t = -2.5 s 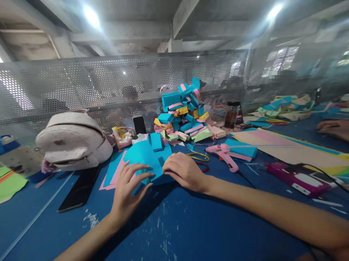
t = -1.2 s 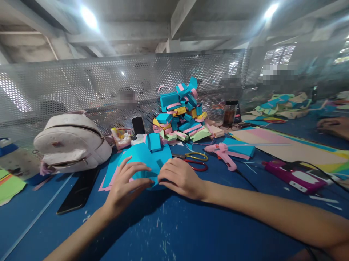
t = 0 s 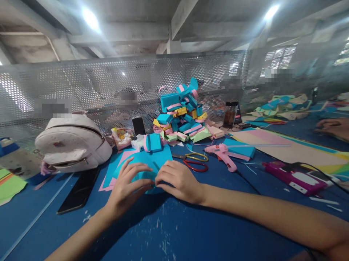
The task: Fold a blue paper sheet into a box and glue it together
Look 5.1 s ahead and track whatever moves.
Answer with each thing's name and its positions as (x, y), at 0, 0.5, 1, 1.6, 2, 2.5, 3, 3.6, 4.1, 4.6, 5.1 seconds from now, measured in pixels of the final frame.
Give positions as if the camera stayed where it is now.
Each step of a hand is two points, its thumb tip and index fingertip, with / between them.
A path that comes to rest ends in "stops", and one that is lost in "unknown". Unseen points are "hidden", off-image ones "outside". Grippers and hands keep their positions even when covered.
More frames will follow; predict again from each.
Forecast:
blue paper sheet: (147, 171) (150, 168) (157, 170) (156, 165) (154, 163) (154, 163) (154, 163) (153, 164) (153, 163) (160, 166) (158, 162)
left hand: (149, 183)/(153, 183) (144, 177)/(149, 166) (150, 180)/(154, 170) (153, 182)/(153, 167) (152, 183)/(147, 182) (154, 184)/(148, 186) (154, 184)/(148, 186) (154, 185)/(148, 187) (152, 183)/(147, 184) (146, 175)/(143, 167) (150, 174)/(147, 169)
right hand: (157, 185)/(157, 184) (159, 177)/(160, 177) (165, 158)/(164, 161) (161, 163)/(163, 166) (159, 171)/(160, 171) (158, 174)/(160, 175) (159, 174)/(160, 176) (159, 175)/(160, 176) (157, 176)/(159, 174) (164, 155)/(167, 155) (162, 161)/(165, 161)

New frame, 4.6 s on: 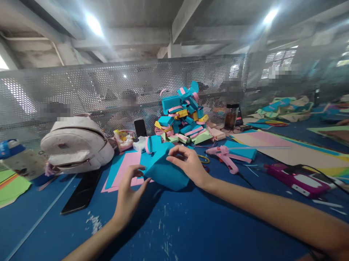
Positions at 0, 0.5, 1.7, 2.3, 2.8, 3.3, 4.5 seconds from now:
blue paper sheet: (162, 167) (160, 164) (142, 170) (143, 173) (150, 193) (152, 194) (156, 177)
right hand: (167, 157)/(169, 156) (164, 162)/(167, 162) (164, 189)/(162, 192) (168, 174)/(166, 179) (170, 175)/(169, 181) (171, 172)/(169, 177) (149, 179)/(142, 165)

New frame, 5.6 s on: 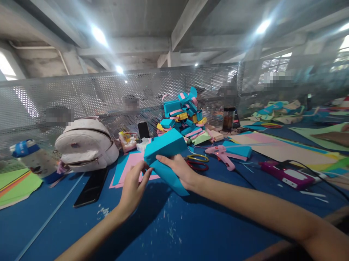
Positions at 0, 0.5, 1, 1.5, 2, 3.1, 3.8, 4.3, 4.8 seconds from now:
blue paper sheet: (166, 155) (161, 148) (158, 151) (158, 152) (156, 153) (151, 152) stops
pink hot glue gun: (221, 154) (221, 154) (221, 154) (221, 154) (221, 154) (217, 143) (178, 152) stops
left hand: (152, 169)/(152, 173) (152, 166)/(146, 156) (157, 175)/(140, 147) (156, 170)/(145, 153) (152, 167)/(141, 152) (150, 165)/(133, 151) (152, 168)/(134, 154) stops
right hand: (156, 157)/(155, 156) (155, 162)/(154, 154) (159, 166)/(157, 157) (156, 164)/(154, 157) (161, 167)/(158, 163) (213, 148)/(211, 154) (179, 160)/(180, 171) stops

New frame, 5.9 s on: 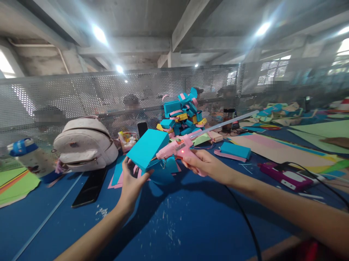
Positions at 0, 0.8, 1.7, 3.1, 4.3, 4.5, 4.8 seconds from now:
pink hot glue gun: (182, 150) (184, 148) (185, 145) (183, 150) (218, 150) stops
right hand: (182, 155)/(189, 169) (184, 153)/(195, 167) (186, 151)/(198, 164) (183, 153)/(185, 165) (215, 153)/(218, 157) (222, 156)/(228, 160) (194, 162)/(192, 161)

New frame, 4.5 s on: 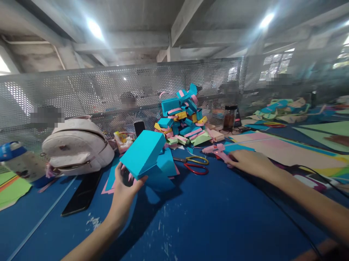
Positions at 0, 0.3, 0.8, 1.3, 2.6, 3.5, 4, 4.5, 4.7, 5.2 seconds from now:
blue paper sheet: (146, 158) (149, 159) (142, 158) (150, 159) (151, 164) (150, 166) (148, 166) stops
left hand: (146, 172)/(128, 156) (148, 175)/(130, 157) (143, 174)/(126, 158) (122, 159)/(138, 159) (138, 166)/(138, 162) (141, 169)/(135, 153) (145, 173)/(139, 154) (147, 175)/(140, 155) (147, 176)/(140, 156) (148, 178)/(140, 156)
right hand: (224, 159)/(231, 163) (193, 170)/(190, 169) (150, 164)/(152, 164) (156, 162)/(159, 165) (155, 168)/(160, 168) (154, 173)/(158, 172) (153, 175)/(157, 173) (154, 177)/(156, 170) (155, 177)/(154, 174) (155, 178)/(156, 177)

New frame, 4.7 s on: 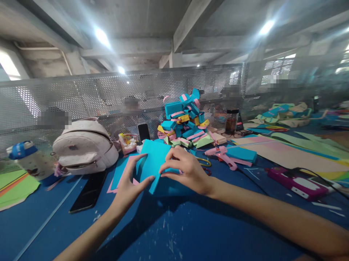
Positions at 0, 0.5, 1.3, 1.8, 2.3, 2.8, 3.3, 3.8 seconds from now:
left hand: (153, 174)/(146, 155) (154, 176)/(147, 155) (150, 170)/(145, 155) (157, 180)/(134, 154) (158, 180)/(134, 152) (154, 177)/(132, 149) stops
right hand: (162, 175)/(160, 171) (162, 175)/(162, 175) (162, 176)/(163, 175) (166, 165)/(165, 164) (166, 166)/(165, 165) (165, 168)/(163, 166) (163, 168)/(166, 168) (163, 168)/(164, 167)

